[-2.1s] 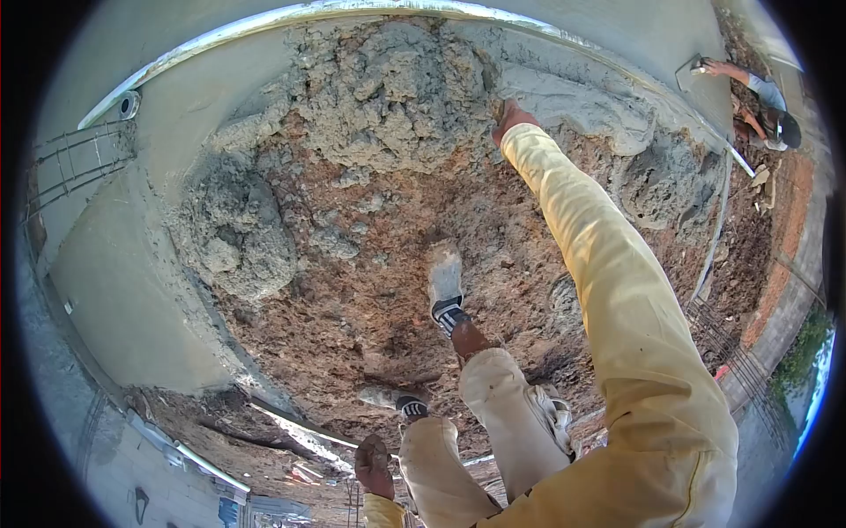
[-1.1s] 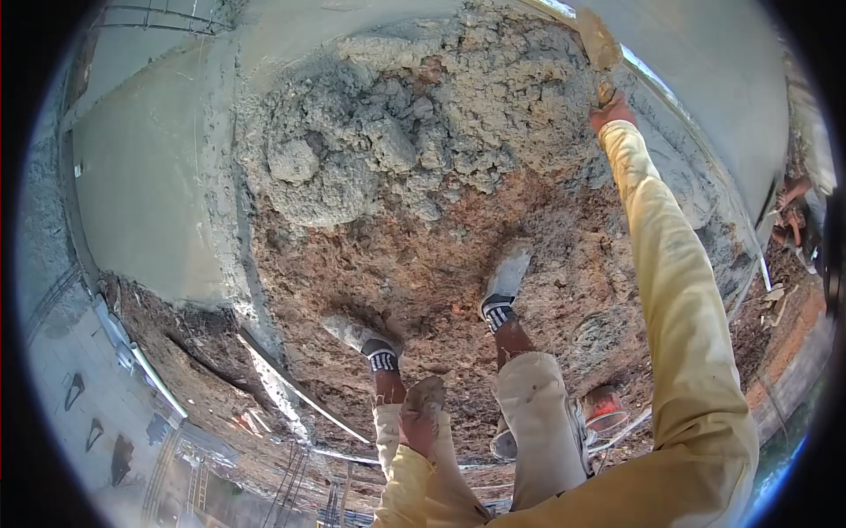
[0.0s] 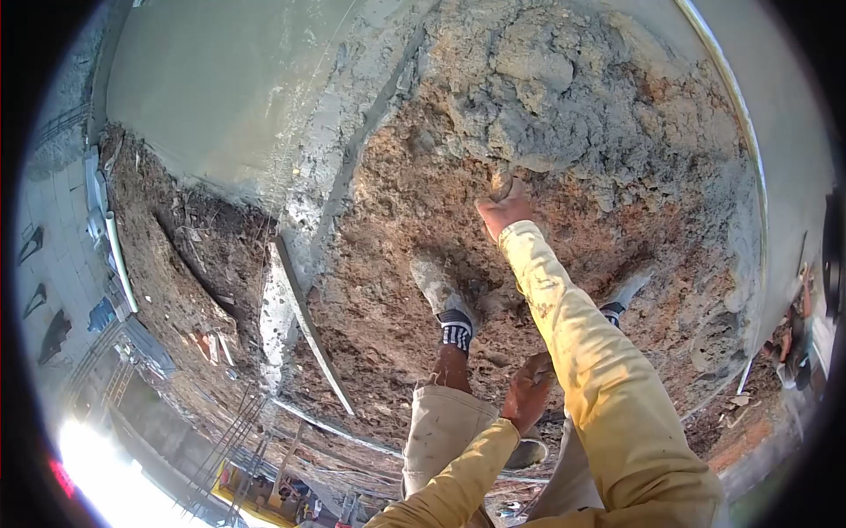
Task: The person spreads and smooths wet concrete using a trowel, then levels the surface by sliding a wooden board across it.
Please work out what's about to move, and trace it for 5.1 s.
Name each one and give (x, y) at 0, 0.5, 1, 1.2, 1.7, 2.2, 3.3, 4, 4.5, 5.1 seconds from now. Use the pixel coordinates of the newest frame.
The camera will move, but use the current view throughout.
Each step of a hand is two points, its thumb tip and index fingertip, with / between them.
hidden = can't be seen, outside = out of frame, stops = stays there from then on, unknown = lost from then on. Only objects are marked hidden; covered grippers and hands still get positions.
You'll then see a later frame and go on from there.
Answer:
pointed metal trowel with wooden handle: (509, 148) (555, 60) (540, 94) (498, 139) (502, 168) (485, 42) (459, 175) (442, 74) (499, 114) (412, 96)
left hand: (551, 373)/(554, 355) (535, 371)/(538, 352) (536, 377)/(541, 357) (545, 371)/(550, 356) (546, 363)/(550, 349) (531, 351)/(535, 336) (514, 364)/(527, 346) (531, 357)/(535, 340) (523, 354)/(530, 341) (526, 342)/(533, 322)
right hand: (483, 201)/(504, 180) (559, 147)/(584, 124) (548, 167)/(568, 139) (511, 213)/(531, 173) (534, 240)/(559, 206) (526, 64)/(538, 49) (462, 216)/(495, 214) (477, 109)/(492, 84) (534, 148)/(552, 130) (434, 128)/(462, 111)

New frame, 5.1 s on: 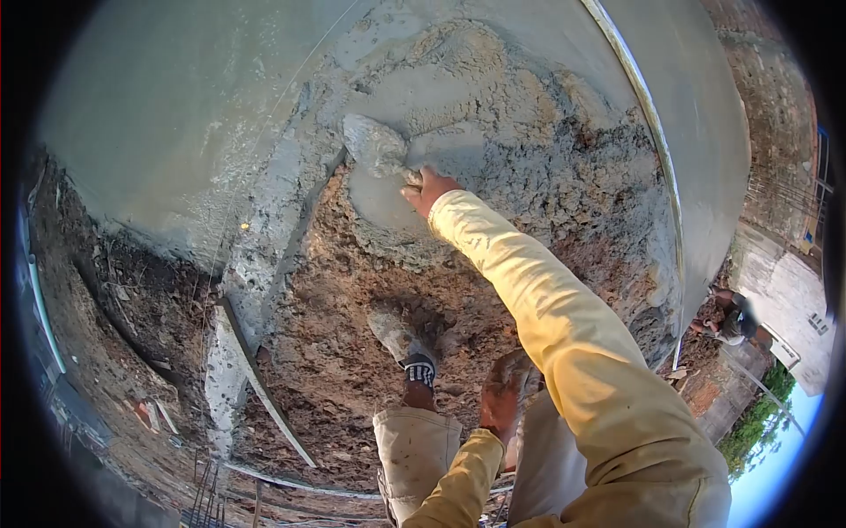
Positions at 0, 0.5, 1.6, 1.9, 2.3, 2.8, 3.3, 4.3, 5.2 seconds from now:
pointed metal trowel with wooden handle: (382, 150) (560, 142) (429, 87) (488, 16) outside (474, 10) (371, 105) (472, 33) (484, 121)
long wooden screed board: (258, 387) (258, 387) (258, 387) (258, 387) (258, 387) (258, 387) (258, 387) (255, 386) (258, 255)
left hand: (516, 373)/(516, 356) (490, 351)/(492, 329) (598, 266)/(567, 232) (586, 226)/(561, 203) (579, 214)/(558, 198) (586, 235)/(552, 212) (568, 300)/(520, 261) (263, 384)/(242, 388) (261, 278)/(242, 266)
right hand: (407, 186)/(428, 168) (549, 148)/(532, 164) (468, 111)/(466, 88) (508, 45)/(515, 36) (530, 8)/(536, 21) (491, 42)/(496, 33) (397, 132)/(404, 120) (478, 55)/(498, 59) (512, 157)/(527, 149)

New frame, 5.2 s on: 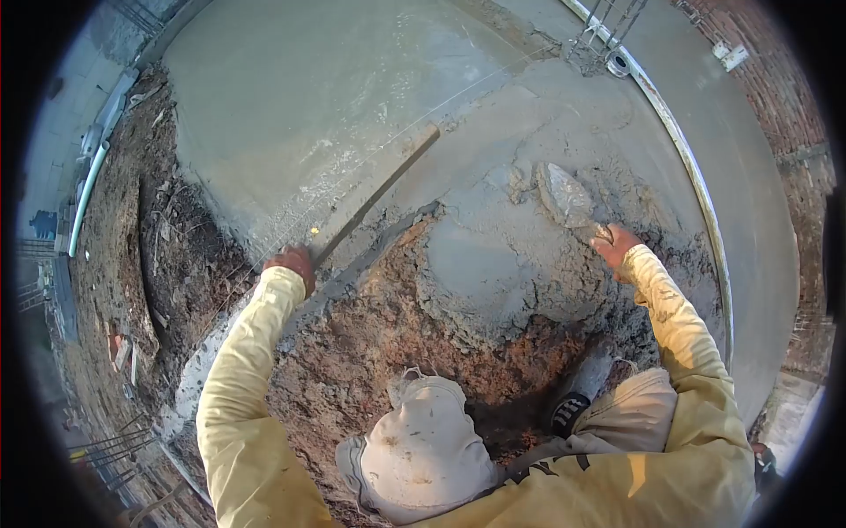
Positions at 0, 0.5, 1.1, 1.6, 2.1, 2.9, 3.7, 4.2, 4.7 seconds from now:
pointed metal trowel with wooden handle: (572, 205) (596, 233) (619, 229) (633, 248) (642, 250) (635, 247) (669, 251) (679, 256) (684, 272)
long wooden screed board: (317, 255) (371, 199) (375, 191) (410, 172) (399, 163) (445, 161) (488, 208) (491, 113) (506, 125)
left hand: (308, 277)/(296, 258) (369, 217)/(356, 188) (338, 234)/(328, 212) (388, 200)/(381, 175) (377, 197)/(364, 175) (441, 185)/(432, 159) (475, 233)/(469, 201) (487, 126)/(485, 104) (503, 134)/(498, 112)
right hand: (593, 242)/(606, 241) (615, 272)/(625, 269) (634, 269)/(641, 266) (645, 286)/(652, 288) (654, 288)/(659, 290) (651, 286)/(656, 289) (670, 287)/(673, 292) (682, 293)/(684, 299) (690, 307)/(692, 314)

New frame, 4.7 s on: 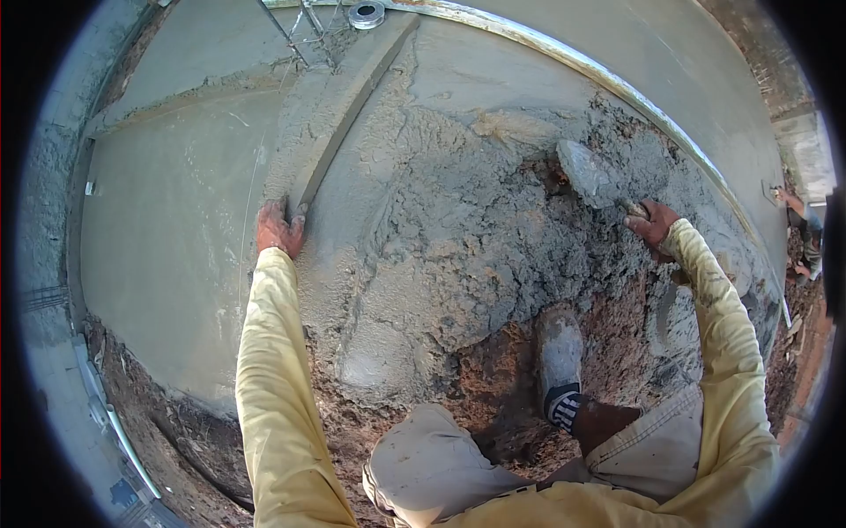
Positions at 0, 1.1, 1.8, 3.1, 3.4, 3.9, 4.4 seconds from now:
pointed metal trowel with wooden handle: (595, 181) (586, 140) (550, 146) (531, 247) (479, 147) (466, 257) (447, 227)
long wooden screed board: (303, 195) (366, 225) (256, 333) (269, 330) stops
left hand: (297, 218)/(280, 200) (354, 263)/(338, 232) (265, 394)/(246, 379) (285, 375)/(258, 362) stops
right hand: (628, 221)/(639, 219) (603, 189)/(620, 186) (575, 219)/(586, 195) (565, 287)/(573, 261) (553, 195)/(548, 159) (533, 285)/(526, 267) (527, 254)/(521, 236)

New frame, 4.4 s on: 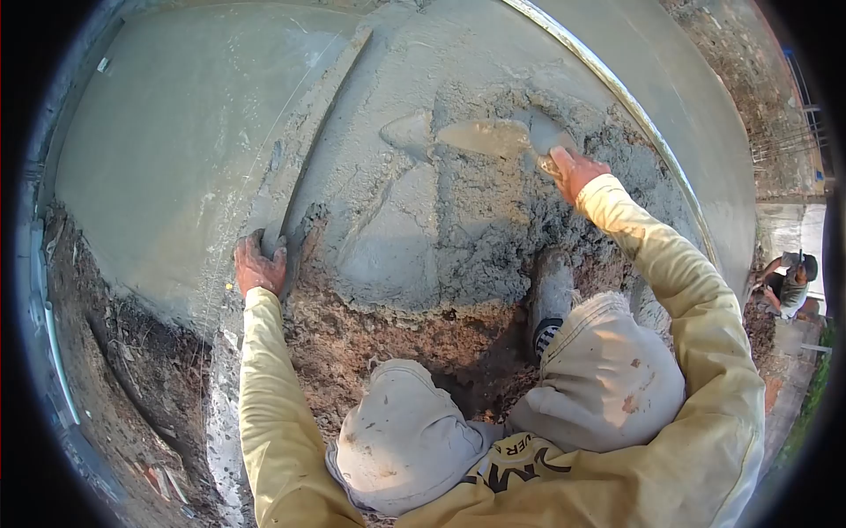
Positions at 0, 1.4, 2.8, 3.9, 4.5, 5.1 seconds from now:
pointed metal trowel with wooden handle: (498, 139) (365, 241) (323, 297) (427, 207) (437, 202) (427, 211)
long wooden screed board: (276, 205) (231, 275) (233, 303) (231, 286) (276, 265) (234, 319)
left hand: (279, 252)/(247, 236) (239, 287)/(220, 267) (239, 343)/(216, 325) (234, 318)/(213, 301) (273, 293)/(256, 268) (239, 391)/(222, 371)
right hand: (558, 175)/(555, 161) (441, 255)/(434, 217) (354, 296)/(382, 287) (473, 238)/(500, 229) (482, 234)/(512, 217) (483, 246)/(497, 224)

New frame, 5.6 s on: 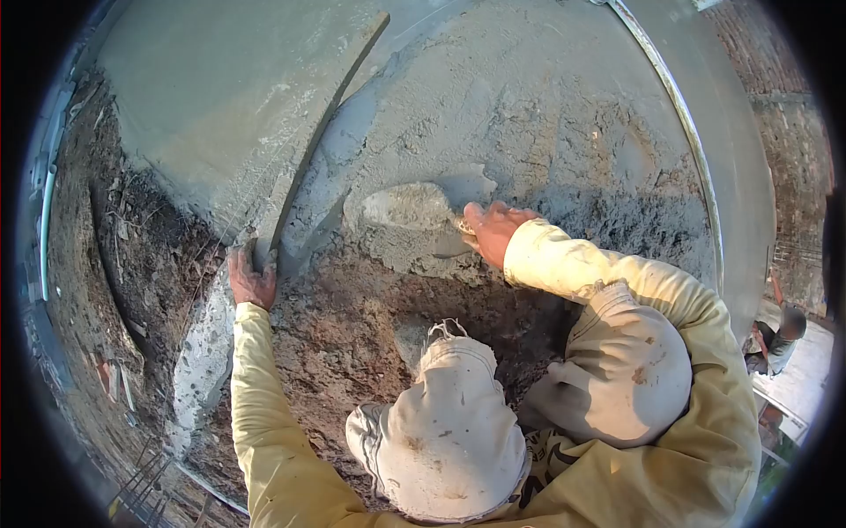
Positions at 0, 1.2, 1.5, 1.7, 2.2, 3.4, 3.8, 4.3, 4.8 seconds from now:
pointed metal trowel with wooden handle: (418, 209) (550, 171) (569, 256) (560, 208) (524, 264) (530, 315) stops
long wooden screed board: (278, 205) (288, 179) (287, 178) (289, 173) (309, 156) (395, 91) (445, 94) (502, 87) (554, 90)
left hand: (265, 267)/(249, 241) (265, 265)/(247, 242) (266, 262)/(250, 239) (269, 263)/(252, 239) (274, 244)/(258, 217) (252, 276)/(244, 245) (285, 282)/(278, 261) (366, 349)/(357, 344) (451, 306)/(439, 291)
right hand: (475, 238)/(479, 214) (580, 224)/(591, 211) (622, 270)/(618, 252) (607, 227)/(605, 206) (566, 298)/(572, 280) (412, 109)/(401, 88) (483, 96)/(469, 78) (515, 71)/(495, 54) (594, 80)/(571, 93)

